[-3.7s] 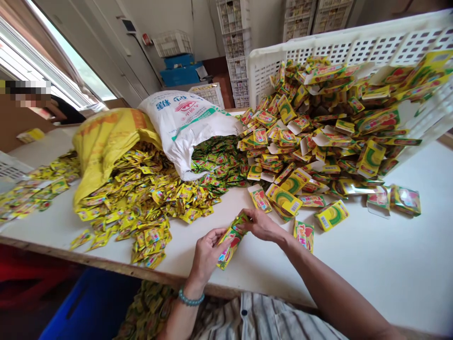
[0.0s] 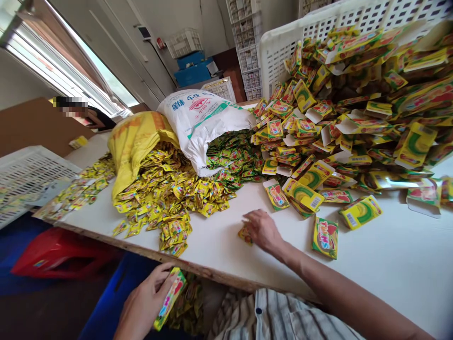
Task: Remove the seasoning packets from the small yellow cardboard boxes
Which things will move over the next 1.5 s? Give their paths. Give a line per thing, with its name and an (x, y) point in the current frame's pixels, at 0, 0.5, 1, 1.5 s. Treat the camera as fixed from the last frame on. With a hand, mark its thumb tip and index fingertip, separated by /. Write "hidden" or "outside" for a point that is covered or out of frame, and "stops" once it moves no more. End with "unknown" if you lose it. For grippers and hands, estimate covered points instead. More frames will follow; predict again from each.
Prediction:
bunch of yellow and green seasoning packets: (246, 233) (250, 230) (247, 225) (254, 211)
left hand: (179, 269)/(176, 265) (248, 235)/(243, 230) (245, 230)/(237, 223) (253, 213)/(246, 209)
right hand: (245, 225)/(241, 221) (257, 221)/(256, 218) (247, 221)/(251, 213) (252, 209)/(255, 211)

